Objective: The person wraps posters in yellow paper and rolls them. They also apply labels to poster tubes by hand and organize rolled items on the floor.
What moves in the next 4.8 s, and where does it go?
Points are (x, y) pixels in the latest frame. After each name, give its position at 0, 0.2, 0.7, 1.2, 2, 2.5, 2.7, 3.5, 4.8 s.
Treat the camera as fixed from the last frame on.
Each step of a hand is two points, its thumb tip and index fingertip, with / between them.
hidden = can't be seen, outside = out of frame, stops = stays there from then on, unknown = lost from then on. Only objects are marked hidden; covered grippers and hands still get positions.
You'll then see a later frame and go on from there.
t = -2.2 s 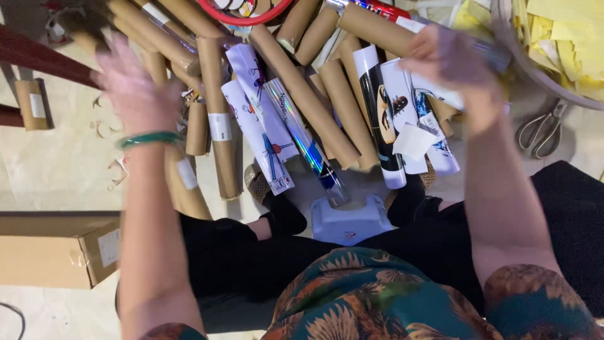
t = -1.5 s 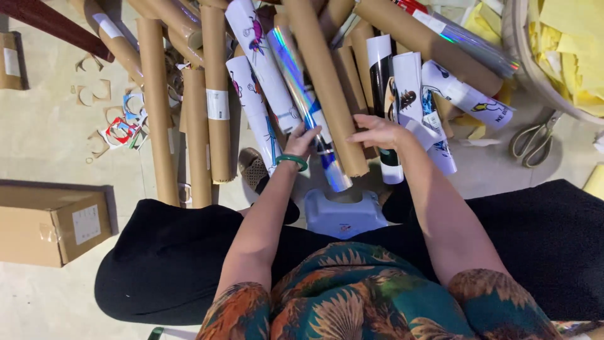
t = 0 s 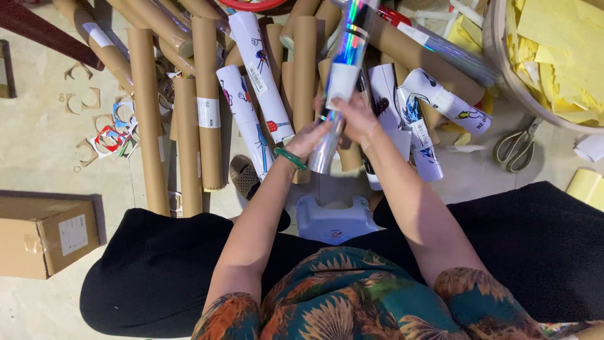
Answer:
blue holographic poster roll: (343, 77) (329, 76) (320, 79) (268, 64) (267, 59) (259, 67) (259, 69) (265, 63) (264, 68)
long brown cardboard tube: (304, 94) (304, 94) (304, 94) (304, 94) (304, 94) (304, 94) (304, 94) (304, 94) (312, 82)
white shipping label: (342, 83) (327, 84) (327, 93) (303, 88) (291, 87) (316, 97) (316, 98) (301, 81) (319, 91)
left hand: (333, 122)/(339, 126) (311, 117)/(326, 125) (307, 124)/(323, 132) (302, 90)/(302, 88) (286, 80)/(288, 75) (316, 97)/(315, 89) (315, 96)/(315, 90) (310, 91)/(309, 89) (322, 125)/(304, 102)
right hand: (332, 100)/(332, 86) (338, 94)/(331, 89) (335, 87)/(330, 80) (316, 88)/(311, 90) (322, 94)/(320, 95) (324, 94)/(324, 92) (323, 95)/(324, 94) (322, 83)/(308, 84) (323, 97)/(345, 69)

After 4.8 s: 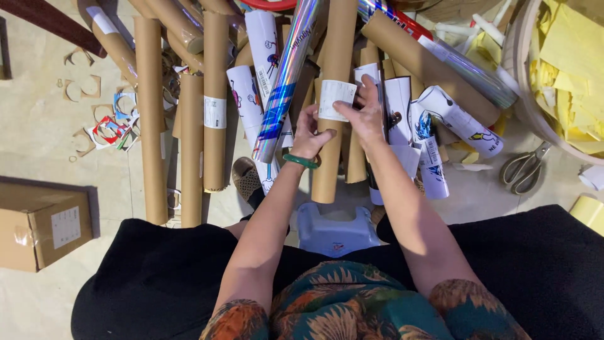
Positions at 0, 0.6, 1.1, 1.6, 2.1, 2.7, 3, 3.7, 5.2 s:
blue holographic poster roll: (286, 76) (319, 83) (301, 68) (316, 42) (264, 19) outside (321, 16) (306, 6) outside
long brown cardboard tube: (335, 94) (354, 116) (353, 114) (325, 138) stops
white shipping label: (336, 100) (344, 118) (341, 120) (332, 126) (322, 133) stops
left hand: (333, 133)/(317, 107) (323, 112)/(312, 84) (311, 85)/(298, 74) (326, 49)/(324, 42) outside outside outside outside (393, 41)/(380, 3)
right hand: (337, 105)/(363, 78) (358, 98)/(358, 97) (353, 101)/(374, 76) (336, 103)/(342, 96) (432, 97)/(433, 87) (386, 106)/(375, 81) (530, 79)/(525, 74) (448, 94)/(428, 79) (549, 65)/(543, 65)

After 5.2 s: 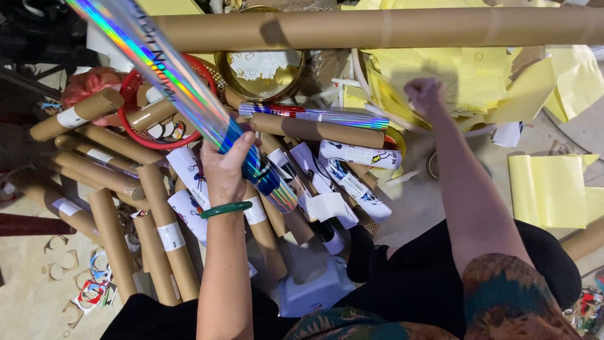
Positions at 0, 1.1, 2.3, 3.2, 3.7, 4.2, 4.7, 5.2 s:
blue holographic poster roll: (184, 99) (103, 101) (121, 156) (252, 216) (239, 238) (249, 234) (250, 237) (255, 232)
yellow gridded wrapping sheet: hidden (223, 102) (355, 158) (245, 243) (247, 246) (253, 239) (248, 245) (272, 224)
folded yellow paper sheet: hidden hidden hidden (358, 216) (385, 228) (388, 220) (403, 234) (414, 218)
left hand: (250, 135)/(234, 118) (135, 107)/(152, 101) (73, 91)/(96, 91) (250, 237)/(225, 208) (248, 252)/(231, 220) (254, 246)/(234, 218) (254, 248)/(233, 222) (254, 249)/(236, 223)
right hand: (406, 87)/(404, 88) (286, 88)/(281, 90) (315, 95)/(293, 84) (325, 85)/(315, 80) (355, 173)/(354, 156) (353, 135)/(352, 143) (372, 164)/(368, 164) (401, 164)/(391, 158)

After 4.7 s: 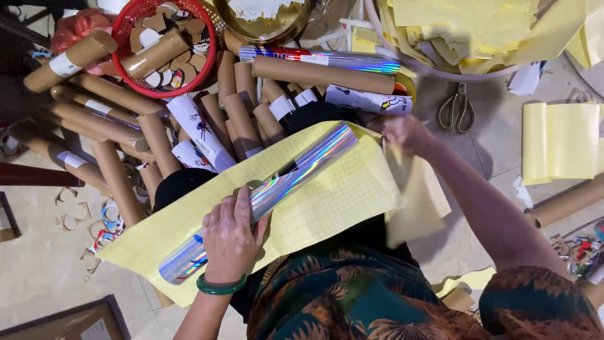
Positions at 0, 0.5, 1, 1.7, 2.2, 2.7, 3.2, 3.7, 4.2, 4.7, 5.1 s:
blue holographic poster roll: (261, 200) (266, 196) (291, 204) (292, 195) (280, 200) hidden hidden hidden hidden hidden hidden
yellow gridded wrapping sheet: (260, 208) (282, 189) (291, 181) (284, 177) (280, 189) (283, 185) (288, 178) (274, 157) (258, 76) (166, 133) (140, 141)
folded yellow paper sheet: (417, 200) (431, 175) stops
left hand: (265, 211)/(244, 185) (265, 212)/(246, 186) (291, 226)/(282, 202) (288, 219)/(272, 192) (252, 229)/(245, 207) (248, 215)/(236, 192) (247, 223)/(235, 194) (245, 164)/(242, 146) (258, 114)/(235, 91) (126, 109)/(146, 109) (128, 127)/(148, 127)
right hand: (385, 129)/(381, 129) (417, 130)/(406, 123) (406, 108)/(400, 107) (313, 205)/(311, 192) (302, 212)/(304, 195) (301, 184)/(311, 171) (310, 187)/(298, 162) (319, 159)/(301, 133) (331, 48)/(318, 34) (207, 179)/(181, 127) (203, 136)/(194, 111)

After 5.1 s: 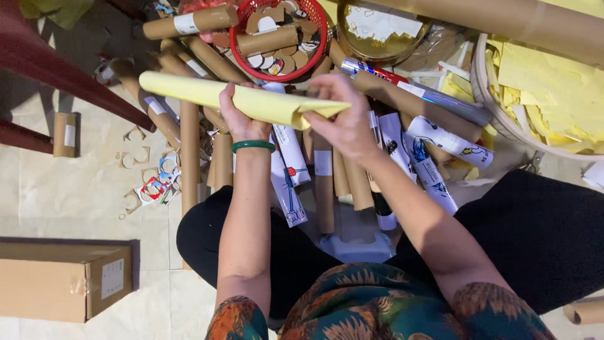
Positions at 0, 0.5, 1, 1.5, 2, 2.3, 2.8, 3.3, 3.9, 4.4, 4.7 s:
long brown cardboard tube: (323, 165) (323, 165) (326, 166) (308, 154) (311, 165) (318, 174) (316, 174) (350, 198) (341, 206) (328, 214) (308, 185)
yellow gridded wrapping sheet: (243, 98) (214, 81) (160, 113) (179, 103) (237, 65) (262, 81) (302, 154) (339, 208) (334, 193) (326, 207) (292, 177)
left hand: (229, 84)/(245, 89) (231, 76)/(243, 83) (207, 106)/(215, 109) (194, 93)/(206, 96) (294, 110)/(288, 92) (319, 153)/(311, 139) (326, 172)/(280, 117) (339, 214)/(326, 170) (332, 206)/(336, 177) (319, 204)/(320, 177) (280, 169)/(303, 160)
right hand: (308, 112)/(311, 87) (312, 116)/(325, 97) (322, 111)/(336, 98) (297, 146)/(287, 111) (304, 170)/(295, 134) (313, 176)/(301, 133) (325, 174)/(311, 134) (358, 206)/(331, 177) (334, 196)/(328, 173) (324, 205)/(311, 169) (342, 168)/(326, 136)

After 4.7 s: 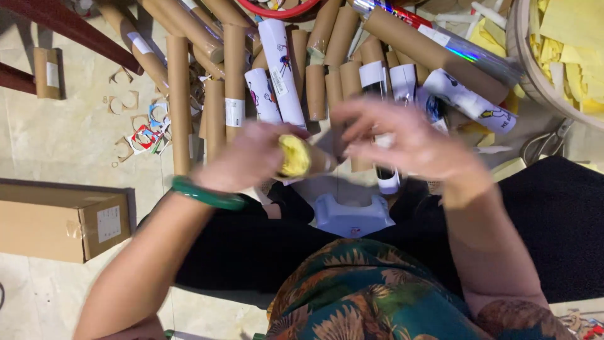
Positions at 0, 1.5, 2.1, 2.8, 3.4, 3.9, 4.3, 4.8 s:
long brown cardboard tube: (311, 159) (143, 98) stops
red and blue holographic poster roll: (436, 37) (423, 55) (428, 55) (321, 103) (296, 93) (283, 95) (303, 106) (401, 61)
long brown cardboard tube: (435, 55) (425, 62) (417, 57) (364, 93) (395, 69) stops
white poster roll with yellow cartoon: (470, 102) (470, 102) (443, 109) (506, 74) stops
black and orange printed poster roll: (379, 123) (379, 123) (379, 123) (379, 123) (369, 119) (324, 139) stops
white poster roll with black guitar print: (404, 90) (404, 90) (404, 90) (404, 90) (404, 90) (415, 117) (398, 119) (416, 135)
short brown cardboard tube: hidden (383, 66) (383, 66) (383, 66) (383, 66) (399, 77) (402, 103) (402, 103)
left hand: (280, 146)/(306, 136) (346, 152)/(343, 149) (335, 149)/(333, 152) (334, 115)/(334, 102) (318, 112)/(304, 100) (307, 111)/(289, 103) (323, 119)/(309, 111) (418, 96)/(408, 76)
right hand: (350, 152)/(334, 112) (408, 87)/(420, 64) (417, 90)/(434, 39) (350, 104)/(343, 92) (358, 122)/(378, 106) (375, 118)/(393, 93) (384, 123)/(410, 104) (430, 93)/(438, 76)

